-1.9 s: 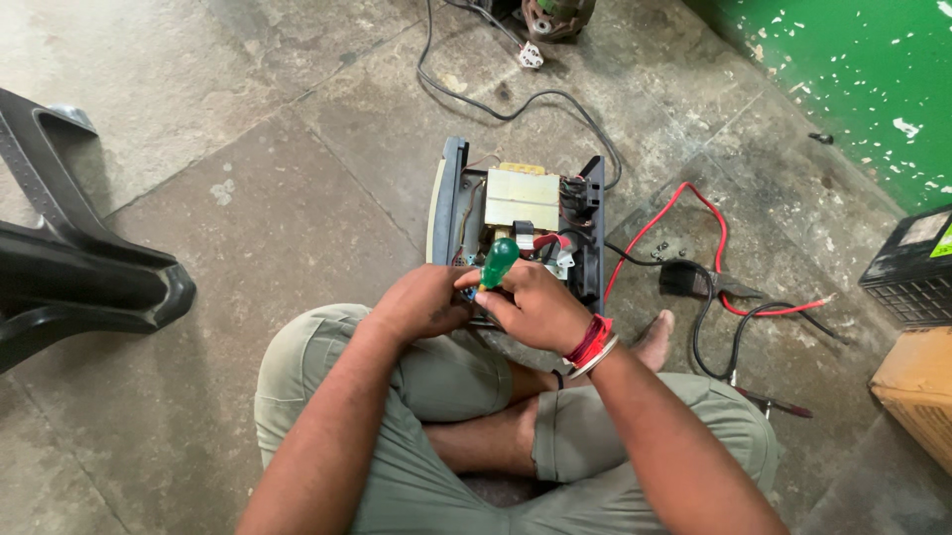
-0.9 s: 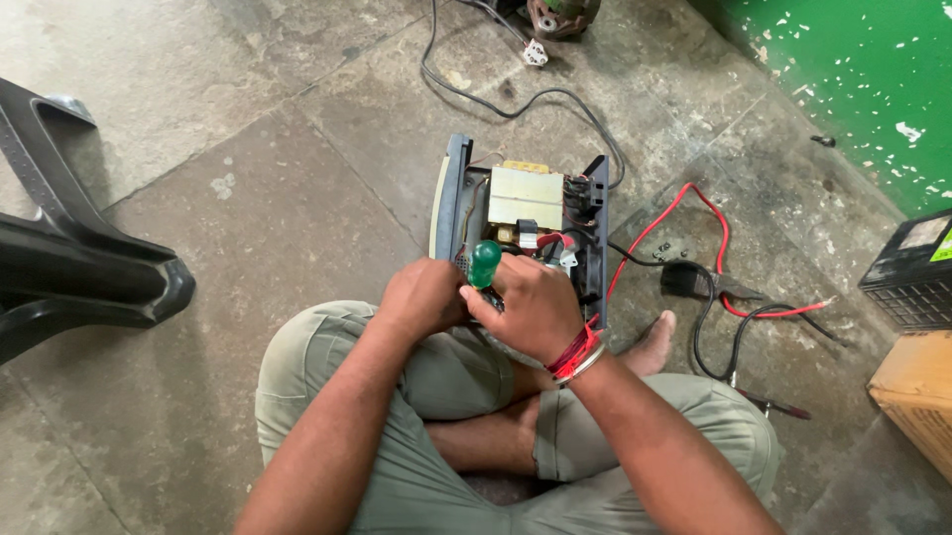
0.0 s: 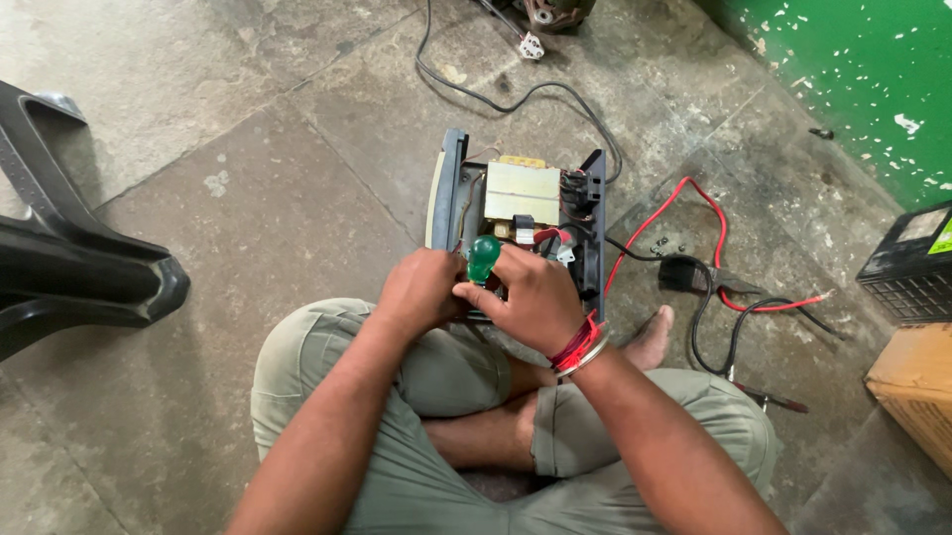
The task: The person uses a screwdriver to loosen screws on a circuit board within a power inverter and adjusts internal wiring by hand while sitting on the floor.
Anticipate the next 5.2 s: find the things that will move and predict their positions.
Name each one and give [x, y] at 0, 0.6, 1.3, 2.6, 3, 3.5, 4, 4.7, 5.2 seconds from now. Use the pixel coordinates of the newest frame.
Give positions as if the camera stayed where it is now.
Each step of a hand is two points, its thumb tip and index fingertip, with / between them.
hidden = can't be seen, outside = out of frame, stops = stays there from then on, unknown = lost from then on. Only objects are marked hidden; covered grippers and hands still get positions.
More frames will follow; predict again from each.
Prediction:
green-handled screwdriver with yellow shaft: [479, 270] [486, 268] [489, 262] [533, 265] [699, 247] [761, 234] [868, 186] [825, 182] [913, 200]
left hand: [464, 294]/[459, 283] [465, 301]/[463, 292] [457, 304]/[462, 282] [453, 246]/[447, 261] [500, 269]/[492, 323] [508, 271]/[502, 327] [377, 199]/[394, 194] [354, 205]/[363, 204] [571, 197]/[554, 201]
right hand: [457, 289]/[484, 273] [478, 292]/[474, 275] [473, 285]/[482, 273] [502, 290]/[505, 275] [608, 281]/[615, 265] [663, 263]/[670, 249] [822, 183]/[822, 182] [780, 190]/[778, 188] [886, 189]/[884, 192]

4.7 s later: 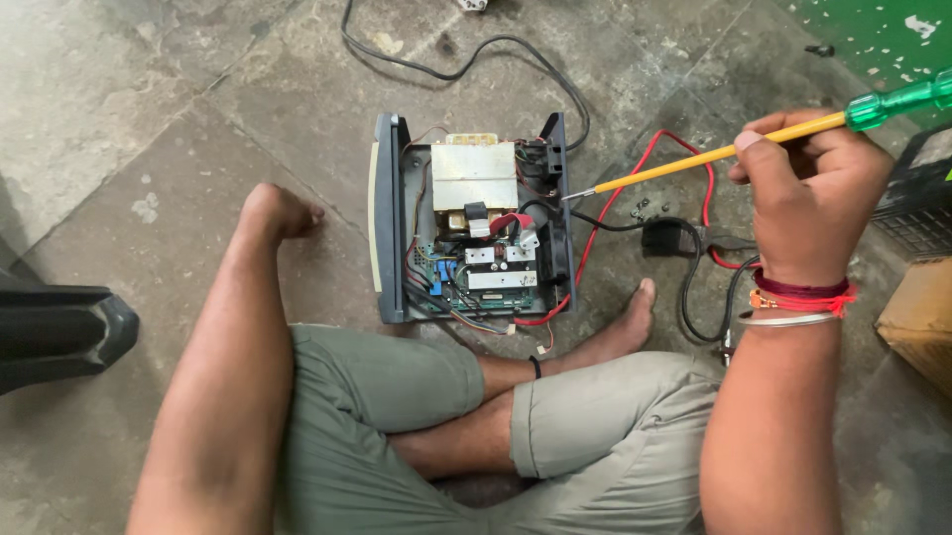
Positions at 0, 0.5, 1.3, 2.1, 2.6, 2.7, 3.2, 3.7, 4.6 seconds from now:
green-handled screwdriver with yellow shaft: [803, 129] [908, 138] outside [683, 192] [635, 241] [634, 247] [640, 263] [628, 269] [628, 269]
left hand: [299, 196]/[310, 192] [525, 164]/[507, 170] [675, 182]/[681, 176] [426, 263]/[424, 244] [435, 291]/[435, 260] [423, 285]/[420, 248] [483, 302]/[490, 263] [470, 323]/[470, 314] [403, 326]/[417, 316]
right hand: [750, 144]/[748, 141] [879, 127]/[876, 130] outside [662, 213]/[669, 218] [623, 256]/[636, 263] [627, 263]/[639, 270] [625, 262]/[649, 266] [588, 236]/[589, 221] [493, 281]/[483, 262]

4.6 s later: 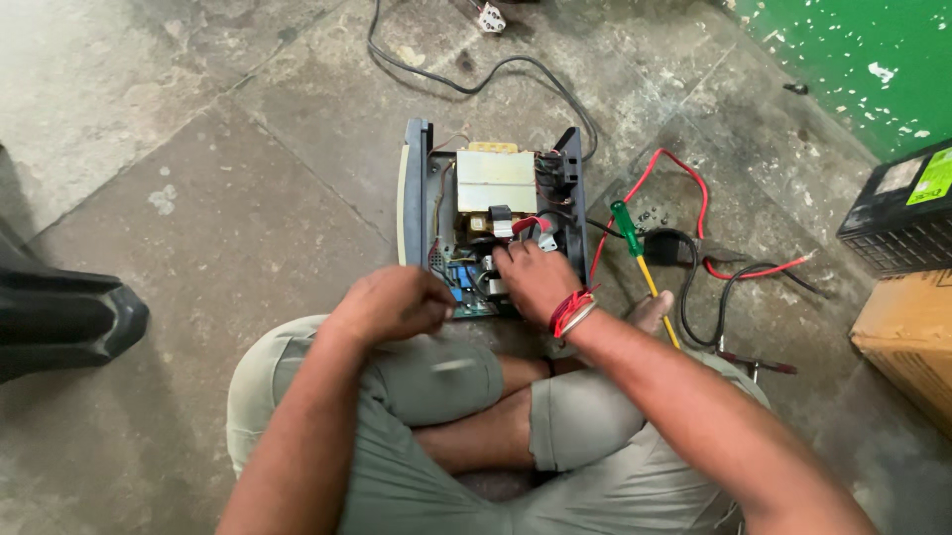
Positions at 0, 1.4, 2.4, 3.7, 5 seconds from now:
left hand: [436, 315]/[448, 307] [461, 289]/[451, 282] [462, 264]/[455, 264] [449, 262]/[445, 270] [451, 247]/[446, 263]
right hand: [516, 278]/[507, 259] [505, 312]/[490, 262] [507, 306]/[494, 266] [501, 295]/[493, 274] [501, 277]/[492, 261]

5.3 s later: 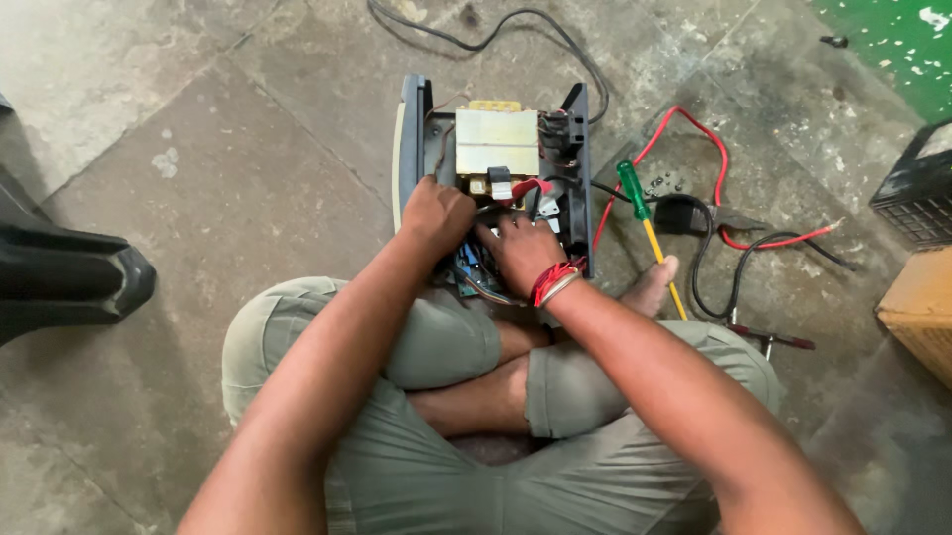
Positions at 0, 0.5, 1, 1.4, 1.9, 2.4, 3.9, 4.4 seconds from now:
green circuit board with heat sinks and wires: [494, 263] [491, 262] [490, 261] [493, 266] [494, 270] [494, 266] [517, 246] [522, 241]
left hand: [459, 212]/[454, 223] [472, 226]/[464, 223] [461, 205]/[463, 209] [460, 200]/[461, 207] [465, 237]/[465, 242] [449, 241]/[455, 238] [508, 270]/[511, 230] [505, 280]/[507, 234]
right hand: [503, 252]/[485, 229] [500, 255]/[481, 246] [503, 255]/[472, 234] [515, 267]/[491, 229] [514, 268]/[497, 231] [517, 268]/[495, 223] [657, 183]/[651, 170] [800, 256]/[793, 250]

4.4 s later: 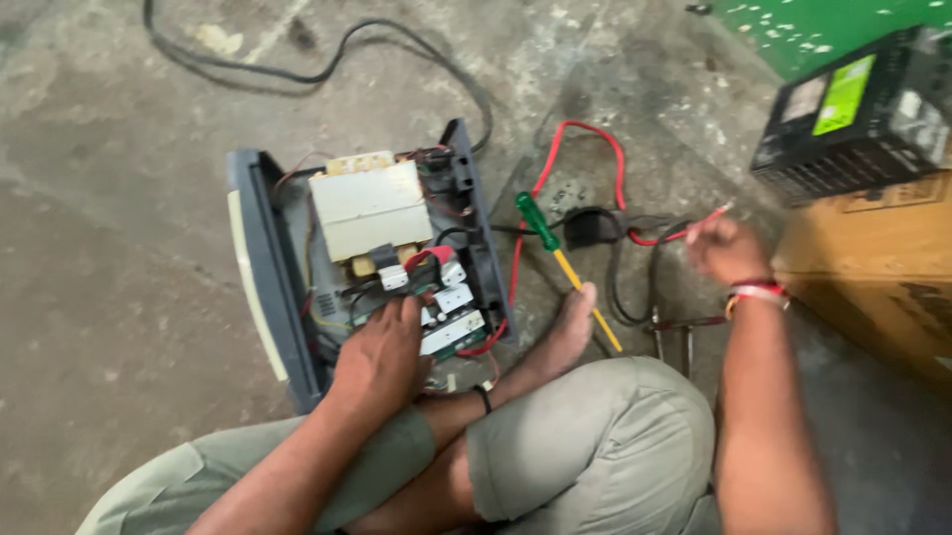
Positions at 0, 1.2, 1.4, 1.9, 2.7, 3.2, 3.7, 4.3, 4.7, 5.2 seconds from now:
blue T-handle socket wrench: hidden [715, 443] [793, 418] [665, 341] [548, 293] [513, 305] [509, 256] [494, 257] [476, 265] [460, 311]
green circuit board with heat sinks and wires: [431, 315] [437, 316] [441, 320] [452, 324] [454, 323] [453, 323] [447, 322] [436, 321] stops
left hand: [424, 364]/[412, 313] [434, 335]/[432, 287] [432, 335]/[426, 308] [442, 339]/[434, 318] [442, 338]/[436, 316] [440, 330]/[436, 312] [439, 329]/[432, 310] [439, 344]/[432, 298] [442, 335]/[431, 298] [448, 349]/[424, 299]
right hand: [697, 242]/[689, 236] [705, 460]/[701, 448] [748, 442]/[748, 432] [698, 373]/[703, 337] [533, 316]/[560, 293] [504, 320]/[519, 286] [512, 274]/[508, 202] [495, 284]/[495, 211] [482, 290]/[463, 245] [449, 327]/[436, 282]

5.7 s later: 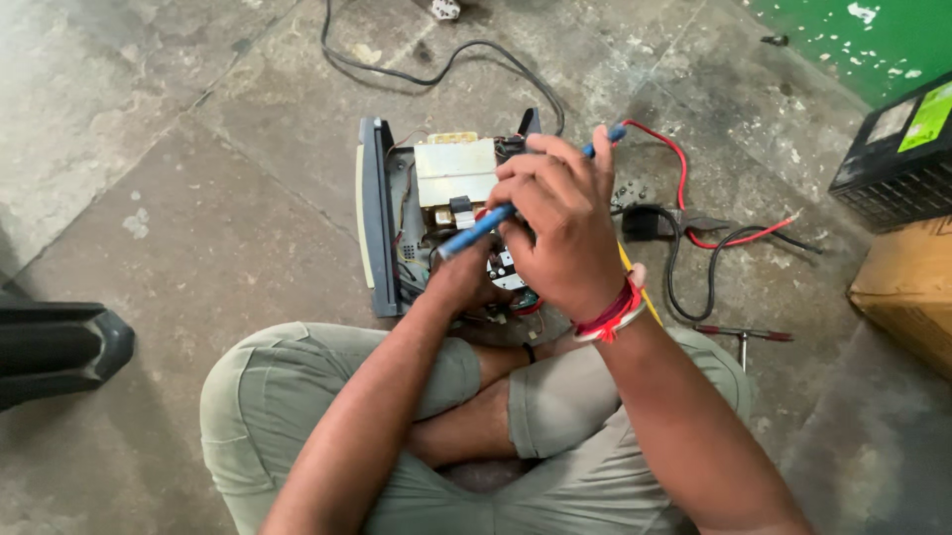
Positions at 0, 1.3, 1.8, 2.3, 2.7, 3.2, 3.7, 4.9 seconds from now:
blue T-handle socket wrench: [509, 211] [573, 206] [534, 207] [555, 198] [561, 196] [550, 184] [562, 196] [566, 193]
right hand: [498, 213]/[497, 202] [582, 180]/[575, 154] [525, 221]/[529, 153] [576, 171]/[529, 175] [565, 206]/[554, 163] [560, 192]/[514, 172] [577, 167]/[545, 199] [578, 166]/[535, 191]

